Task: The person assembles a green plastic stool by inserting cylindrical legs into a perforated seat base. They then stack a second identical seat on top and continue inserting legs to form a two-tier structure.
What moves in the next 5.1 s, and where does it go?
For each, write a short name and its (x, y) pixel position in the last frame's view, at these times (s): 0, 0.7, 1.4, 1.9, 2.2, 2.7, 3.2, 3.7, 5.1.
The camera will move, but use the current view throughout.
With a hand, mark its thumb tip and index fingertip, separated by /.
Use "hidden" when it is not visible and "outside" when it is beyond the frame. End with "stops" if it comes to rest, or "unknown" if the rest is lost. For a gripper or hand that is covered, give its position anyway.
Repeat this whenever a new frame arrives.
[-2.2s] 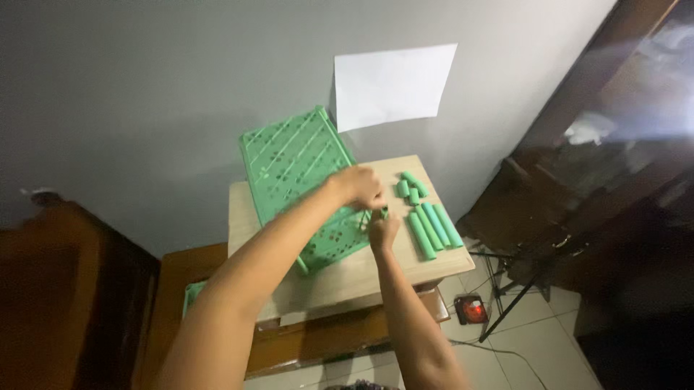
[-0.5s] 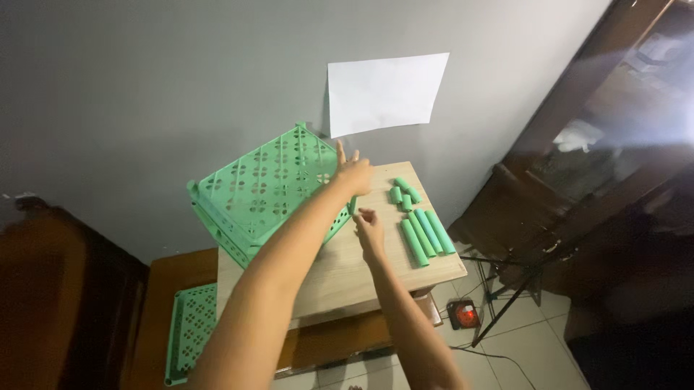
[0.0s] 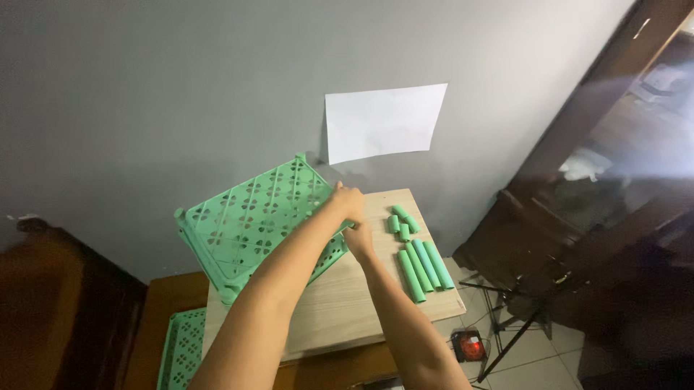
green perforated plastic tray: (264, 224) (264, 233) (261, 234) (259, 246) (253, 219) (279, 217) (305, 213) (321, 229) (305, 161)
green perforated plastic tray: (284, 255) (281, 268) (280, 270) (282, 282) (288, 286) (287, 286) (293, 281) stops
green plastic tube leg: hidden hidden hidden (268, 360) (264, 351) (266, 351) (276, 350) (285, 348) (285, 348)
left hand: (355, 224)/(353, 209) (359, 223)/(355, 214) (358, 222)/(352, 211) (356, 221)/(351, 214) (353, 186)/(342, 178) (371, 201)/(362, 197) (395, 193)/(395, 190) (387, 162)/(365, 143) (252, 181)/(237, 143)
right hand: (344, 225)/(343, 218) (351, 227)/(346, 221) (347, 221)/(343, 217) (342, 219)/(338, 216) (352, 224)/(351, 238) (349, 222)/(350, 230) (383, 219)/(369, 206) (388, 206)/(368, 208) (351, 189)/(359, 184)

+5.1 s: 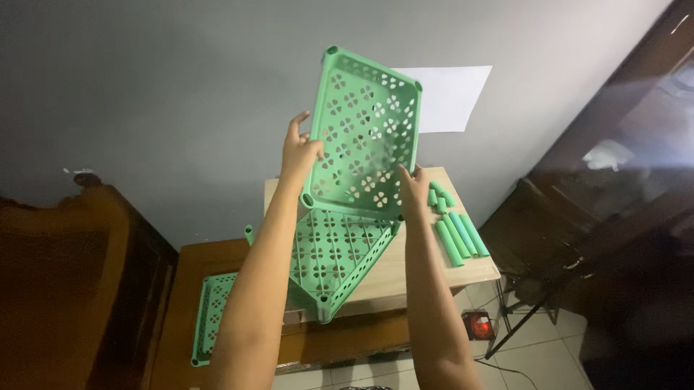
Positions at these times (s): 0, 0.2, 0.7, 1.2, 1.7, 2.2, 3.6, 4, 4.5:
green perforated plastic tray: (363, 135) (364, 146) (359, 161) (256, 189) (125, 232) (150, 255) (223, 314) (211, 312) (220, 314)
left hand: (320, 149)/(306, 112) (320, 161)/(313, 129) (298, 152)/(307, 142) (175, 201)/(187, 192) (43, 250)/(60, 243) (81, 256)/(101, 252) (186, 310)/(190, 312) (175, 297)/(184, 300) (131, 270)/(152, 264)
right hand: (400, 167)/(405, 163) (407, 174)/(410, 167) (416, 186)/(407, 175) (333, 207)/(321, 190) (202, 234)/(200, 224) (202, 261)/(205, 253) (245, 317)/(246, 319) (233, 299)/(235, 301) (219, 260)/(225, 261)

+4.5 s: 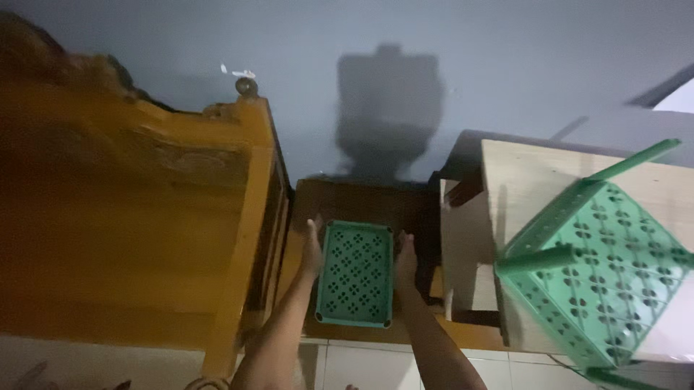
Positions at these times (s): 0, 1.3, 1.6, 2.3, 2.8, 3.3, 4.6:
green perforated plastic tray: (599, 273) (599, 273) (599, 273) (599, 273) (599, 273) (576, 273) (582, 272)
left hand: (310, 222)/(319, 214) outside outside outside outside outside outside
right hand: (411, 233)/(401, 230) outside outside outside outside outside outside

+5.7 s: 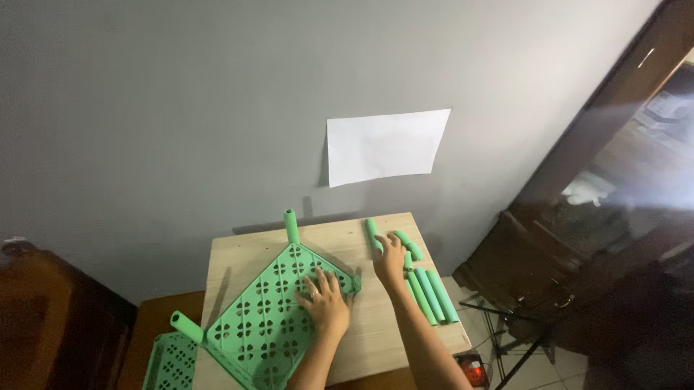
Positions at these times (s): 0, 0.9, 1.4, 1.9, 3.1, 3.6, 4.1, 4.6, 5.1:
green perforated plastic tray: (280, 316) (274, 322) (269, 332) (278, 315) (276, 304) (278, 299) (279, 303) (286, 302) (292, 296)
green plastic tube leg: hidden outside outside outside (327, 360) (330, 352) (361, 329) (379, 307) (369, 292)
green plastic tube leg: (188, 327) (174, 353) (175, 362) (183, 350) (232, 353) stops
green plastic tube leg: (292, 227) (264, 227) (264, 232) (272, 223) (247, 219) stops
left hand: (348, 297)/(326, 272) (287, 349)/(301, 313) (288, 364)/(298, 306) (272, 312)/(244, 288) (345, 356)/(339, 309) (339, 339)/(337, 304) (341, 368)/(334, 328) (328, 354)/(342, 323) (345, 358)/(342, 322)
right hand: (377, 250)/(376, 237) (331, 279)/(344, 265) (313, 311)/(313, 308) (311, 323)/(329, 304) (331, 313)/(329, 328) (335, 309)/(332, 324) (368, 285)/(359, 303) (372, 298)/(384, 279) (375, 297)/(370, 275)

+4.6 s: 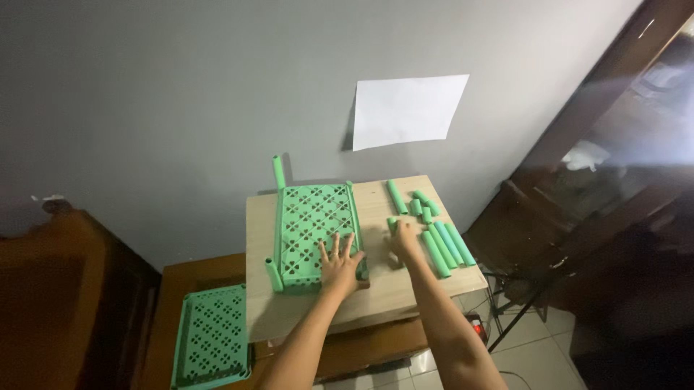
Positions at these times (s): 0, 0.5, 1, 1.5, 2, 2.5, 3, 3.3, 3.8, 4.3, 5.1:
green perforated plastic tray: (317, 234) (322, 228) (322, 224) (323, 227) (328, 225) (321, 226) (332, 228) (336, 225) (316, 222) (331, 212) (349, 217)
green plastic tube leg: (396, 236) (385, 228) (385, 204) (386, 192) stops
green plastic tube leg: (274, 275) (274, 275) (274, 275) (274, 275) (274, 275) (274, 275) (309, 273) (322, 262) (324, 247) (372, 231) (370, 237)
green plastic tube leg: (279, 172) (279, 172) (279, 172) (279, 172) (279, 172) (279, 172) (275, 174) (282, 171) (264, 164) (310, 137) (321, 143)
left hand: (352, 277)/(363, 252) (368, 278)/(364, 250) (372, 274)/(364, 248) (374, 277)/(364, 249) (354, 229)/(348, 222) (276, 274)/(279, 260) (320, 297)/(312, 258) (324, 279)/(313, 247) (306, 262)/(281, 250) (328, 234)/(340, 237) (327, 243)/(340, 244)
right hand: (386, 237)/(396, 222) (388, 236)/(384, 218) (389, 224)/(388, 208) (386, 213)/(390, 196) (356, 236)/(360, 221) (335, 234)/(335, 215) (297, 260)/(299, 267) (305, 250)/(307, 256) (316, 229)/(323, 247) (392, 202)/(378, 231) (386, 209)/(375, 234)

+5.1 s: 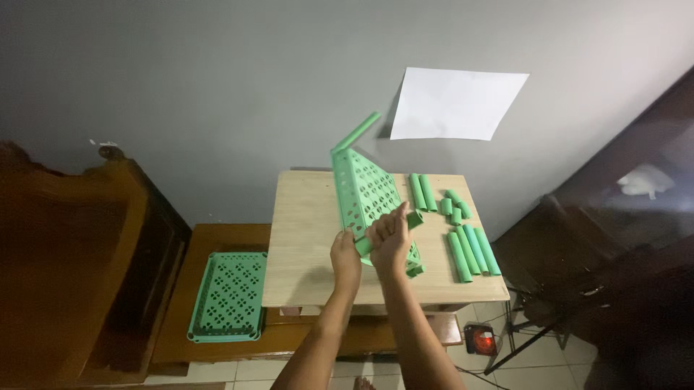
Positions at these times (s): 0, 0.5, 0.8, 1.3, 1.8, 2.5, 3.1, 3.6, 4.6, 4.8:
green perforated plastic tray: (373, 208) (373, 206) (360, 220) (352, 213) (355, 216) (358, 217) (357, 220) (360, 231) (358, 256) (368, 253)
green plastic tube leg: (390, 232) (390, 236) (420, 221) (418, 207) (415, 222) (422, 228) (402, 193) (402, 178) (397, 191) (397, 191)
green plastic tube leg: (357, 132) (364, 128) (334, 147) (314, 143) (310, 155) (313, 161) (310, 165) (314, 171) (346, 169) (352, 171)
left hand: (347, 231)/(361, 234) (346, 231)/(358, 233) (329, 251)/(334, 241) (316, 237)/(318, 235) (343, 251)/(312, 241) (355, 229)/(325, 206) (354, 239)/(327, 213) (355, 248)/(325, 218) (314, 180)/(327, 197) (318, 181)/(331, 199)
right hand: (411, 207)/(396, 230) (406, 212)/(395, 236) (439, 203)/(424, 222) (416, 196)/(418, 193) (410, 230)/(417, 214) (418, 241)/(427, 230) (395, 202)/(396, 196) (383, 181)/(386, 174) (340, 148)/(341, 159) (345, 151)/(344, 160)

